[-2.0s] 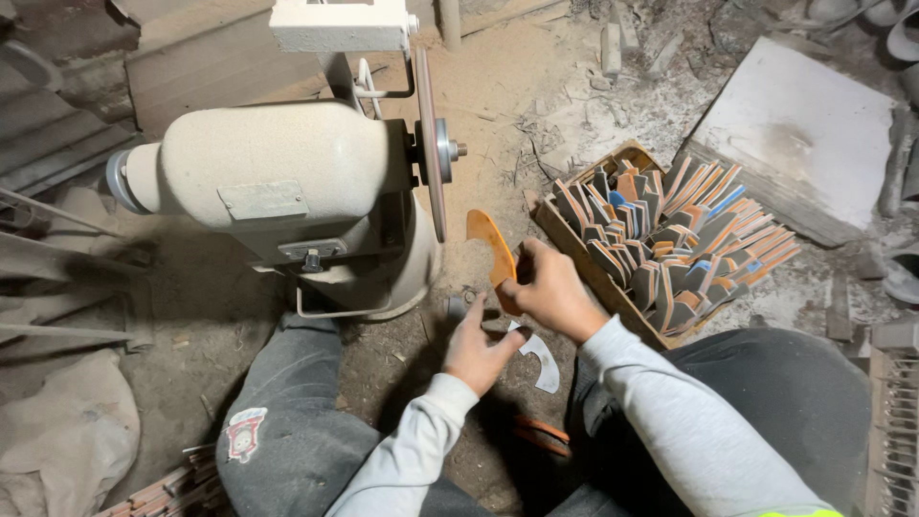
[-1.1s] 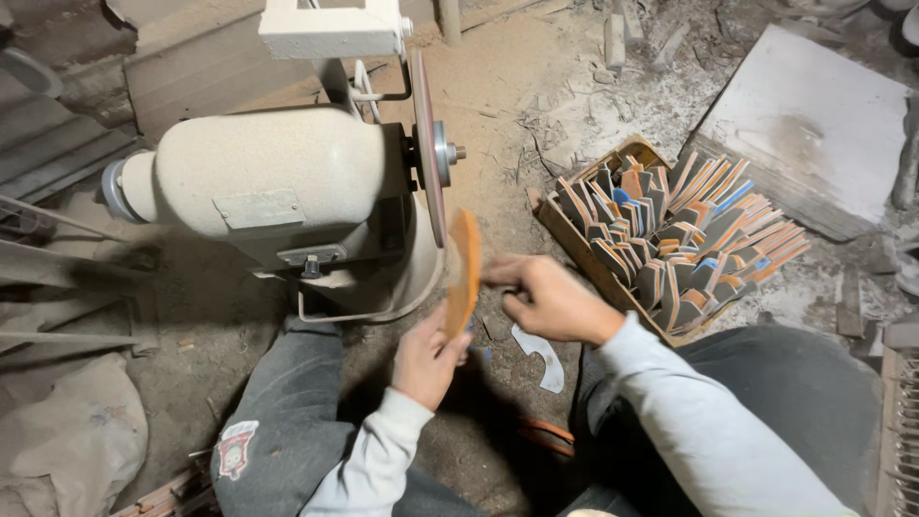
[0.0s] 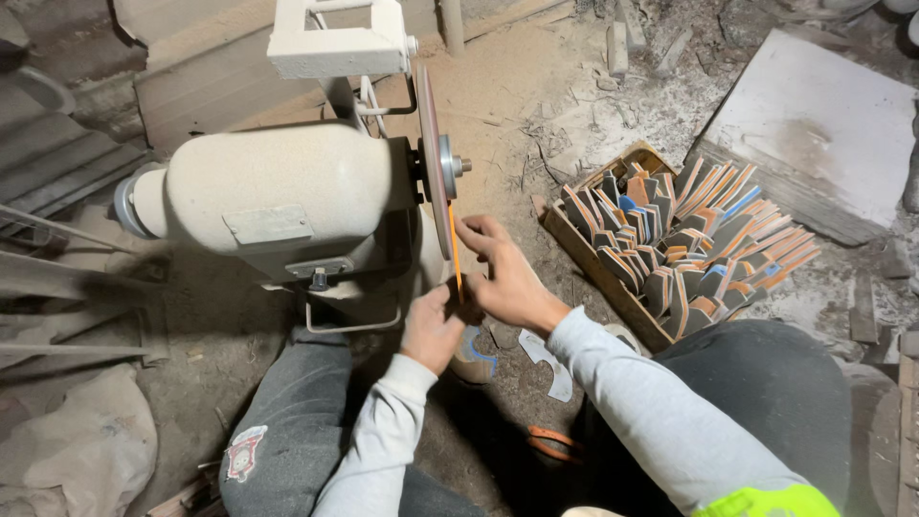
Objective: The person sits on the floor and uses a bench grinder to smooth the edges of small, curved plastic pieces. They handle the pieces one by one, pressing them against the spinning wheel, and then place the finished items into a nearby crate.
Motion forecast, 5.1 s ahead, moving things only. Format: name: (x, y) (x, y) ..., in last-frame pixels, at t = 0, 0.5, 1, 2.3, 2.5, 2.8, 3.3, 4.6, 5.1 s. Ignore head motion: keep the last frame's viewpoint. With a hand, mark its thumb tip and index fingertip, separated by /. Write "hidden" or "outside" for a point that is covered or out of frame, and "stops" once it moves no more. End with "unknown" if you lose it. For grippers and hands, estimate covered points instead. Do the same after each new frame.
orange curved plastic piece: (455, 251) (476, 275) (456, 254) (482, 297) (477, 272) (454, 235) (493, 291) (469, 301) (459, 253)
left hand: (475, 305)/(475, 291) (482, 338)/(470, 304) (474, 323)/(478, 300) (484, 368)/(463, 325) (486, 341)/(475, 307) (471, 274)/(474, 268) (535, 383)/(513, 349) (488, 354)/(461, 308) (481, 310)/(482, 284)
right hand: (475, 275)/(456, 223) (505, 303)/(475, 265) (479, 284)/(460, 238) (523, 339)/(482, 299) (504, 311)/(477, 268) (478, 247)/(457, 200) (521, 340)/(509, 310) (512, 315)/(479, 281) (477, 271)/(457, 226)

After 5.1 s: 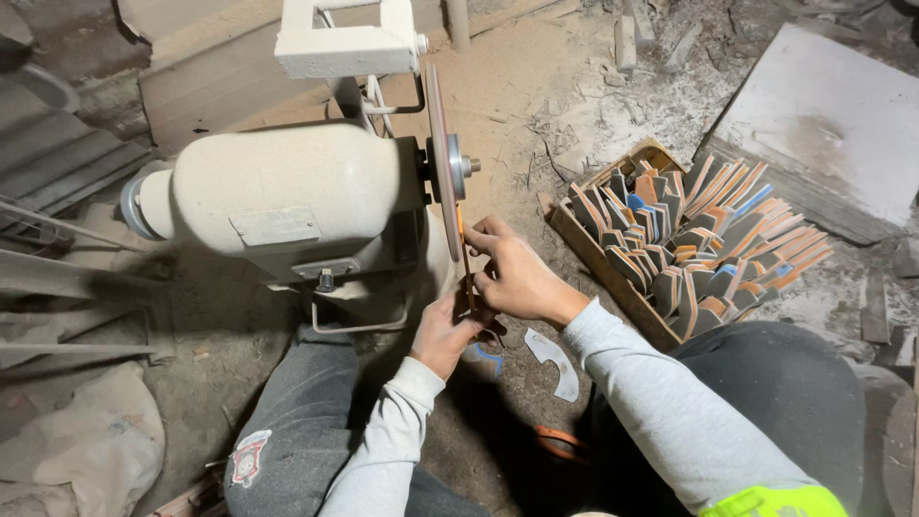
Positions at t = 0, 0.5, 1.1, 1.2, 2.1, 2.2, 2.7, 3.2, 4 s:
orange curved plastic piece: (464, 256) (464, 294) (511, 328) (508, 327) (559, 365) stops
grey-white curved plastic piece: (474, 325) (474, 325) (474, 325) (474, 325) (474, 325) (474, 325) (483, 311) (518, 319) (478, 294)
left hand: (487, 315)/(487, 287) (454, 350)/(426, 299) (480, 358)/(484, 308) (487, 361)/(493, 305) (450, 344)/(426, 306) (446, 343)/(423, 304) (432, 335)/(409, 303) (508, 379)/(518, 359) (489, 344)/(473, 310)
right hand: (482, 275)/(462, 230) (529, 334)/(502, 292) (518, 297)/(512, 301) (522, 334)/(518, 330) (472, 369)/(469, 355) (474, 371)/(468, 354) (517, 327)/(511, 334) (544, 292)/(533, 285) (523, 309)/(489, 278)

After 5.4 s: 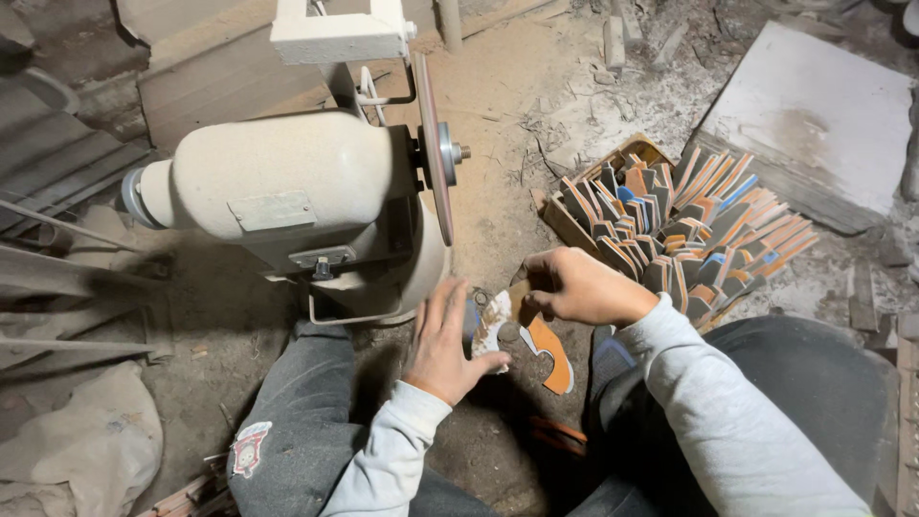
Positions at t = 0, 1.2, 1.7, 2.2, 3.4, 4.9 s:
grey-white curved plastic piece: (495, 313) (465, 278) (456, 259) (460, 277) (487, 256) (457, 246)
left hand: (503, 358)/(459, 283) (490, 338)/(479, 307) (472, 303)/(485, 279) (487, 322)/(484, 295) (496, 319)/(495, 289) (474, 305)/(473, 283)
right hand: (534, 299)/(526, 280) (495, 291)/(468, 264) (481, 267)/(460, 238) (491, 290)/(465, 264) (490, 284)/(504, 263) (487, 265)/(458, 221)

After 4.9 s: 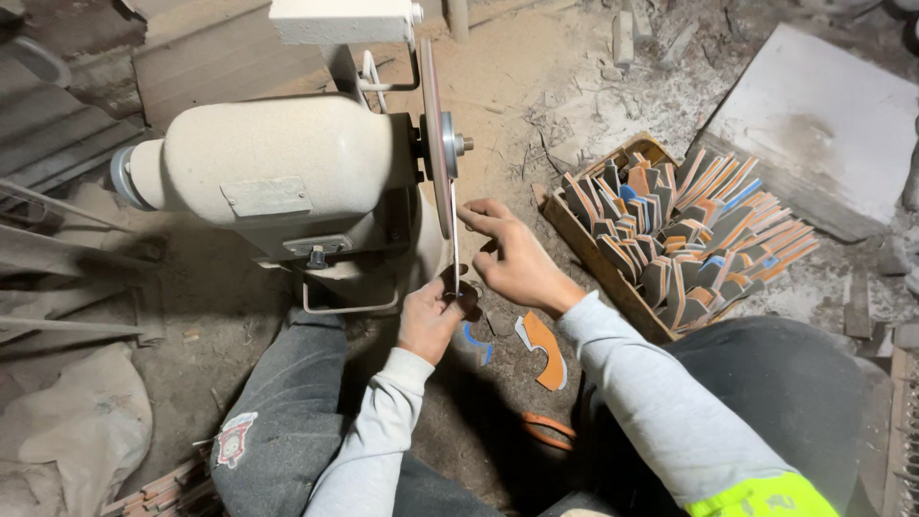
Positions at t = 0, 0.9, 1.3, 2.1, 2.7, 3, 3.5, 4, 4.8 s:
orange curved plastic piece: (547, 349) (547, 349) (520, 312) (468, 324) (661, 112) hidden hidden hidden hidden
white curved plastic piece: (523, 332) (523, 332) (517, 316) (471, 322) (666, 113) hidden hidden hidden hidden
grey-white curved plastic piece: (455, 241) (535, 326) (512, 319) (463, 327) (653, 120) hidden hidden hidden hidden
grey curved plastic piece with film: hidden (448, 308) (448, 308) (448, 308) (448, 308) (448, 308) (453, 310) (465, 294) (462, 218)
left hand: (470, 300)/(469, 278) (462, 336)/(448, 305) (472, 330)/(458, 308) (452, 302)/(449, 287) (475, 338)/(459, 336) (466, 352)/(449, 342) (465, 333)/(433, 339) (488, 319)/(477, 306) (463, 279)/(470, 247)
right hand: (484, 261)/(457, 215) (536, 348)/(559, 329) (522, 334)/(534, 320) (469, 337)/(470, 304) (655, 135)/(664, 127) (622, 175)/(631, 160) (612, 170)/(623, 165) (490, 268)/(508, 270) (479, 230)/(457, 192)

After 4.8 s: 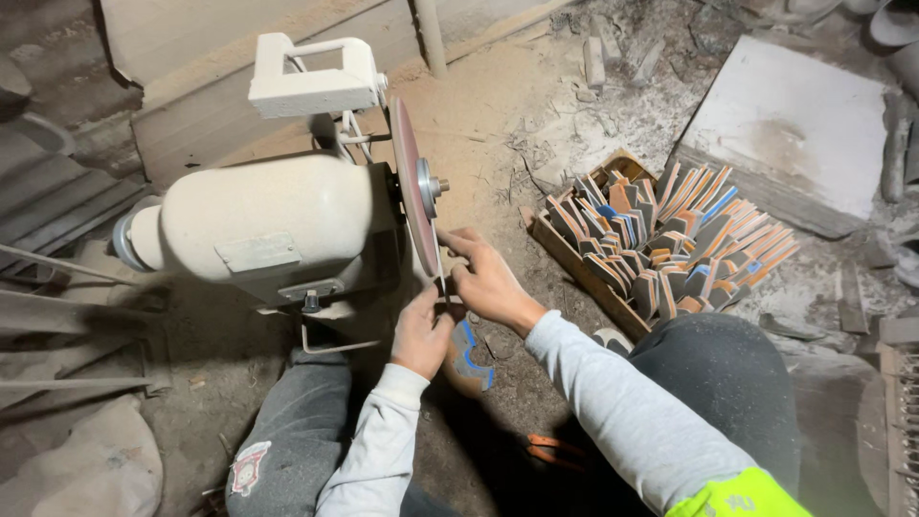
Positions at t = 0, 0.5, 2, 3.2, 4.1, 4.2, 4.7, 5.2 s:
grey curved plastic piece with film: (439, 261) (461, 338) (334, 374) (353, 392) (438, 370) (460, 353) (436, 267) (442, 293)
orange-handled pliers: (546, 448) (546, 448) (479, 392) (481, 410) (542, 445) stops
left hand: (452, 314)/(456, 283) (450, 393)/(444, 351) (306, 337)/(326, 311) (372, 358)/(373, 332) (431, 361)/(420, 336) (456, 367)/(422, 328) (457, 314)/(450, 293) (462, 359)/(452, 331)
right hand: (461, 267)/(438, 232) (491, 343)/(475, 326) (490, 423)/(484, 415) (482, 441)/(478, 429) (483, 361)/(483, 349) (505, 332)/(503, 323) (457, 262)/(440, 237) (469, 306)/(443, 271)

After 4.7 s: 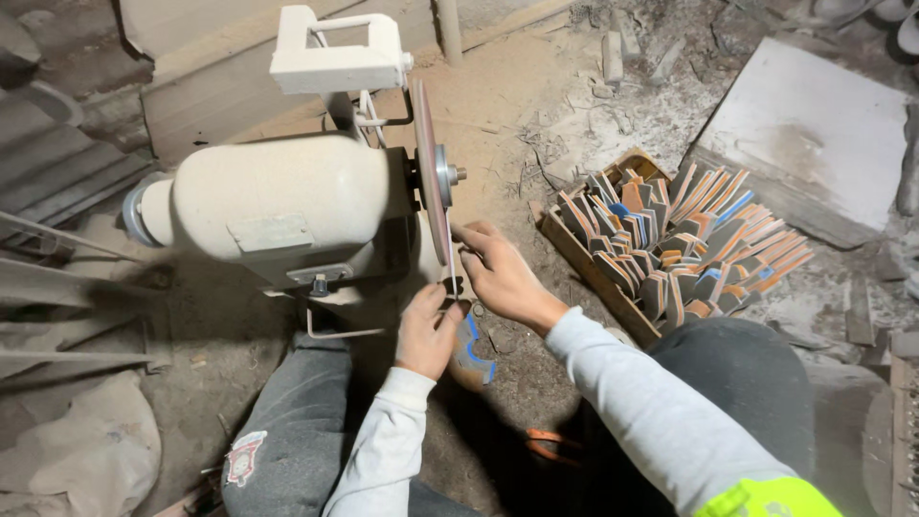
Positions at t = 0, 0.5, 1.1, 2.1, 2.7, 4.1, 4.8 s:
grey curved plastic piece with film: (451, 258) (455, 283) (454, 266) (454, 267) (454, 252) (456, 266) (460, 289)
left hand: (465, 307)/(459, 285) (469, 353)/(460, 324) (466, 333)/(465, 309) (466, 330)/(457, 305) (465, 297)/(461, 271) (461, 296)/(470, 296) (467, 340)/(464, 321)
right hand: (469, 254)/(453, 228) (480, 299)/(454, 263) (475, 279)/(453, 241) (474, 287)/(454, 248) (474, 263)/(455, 222) (474, 269)/(452, 225) (491, 308)/(471, 275)

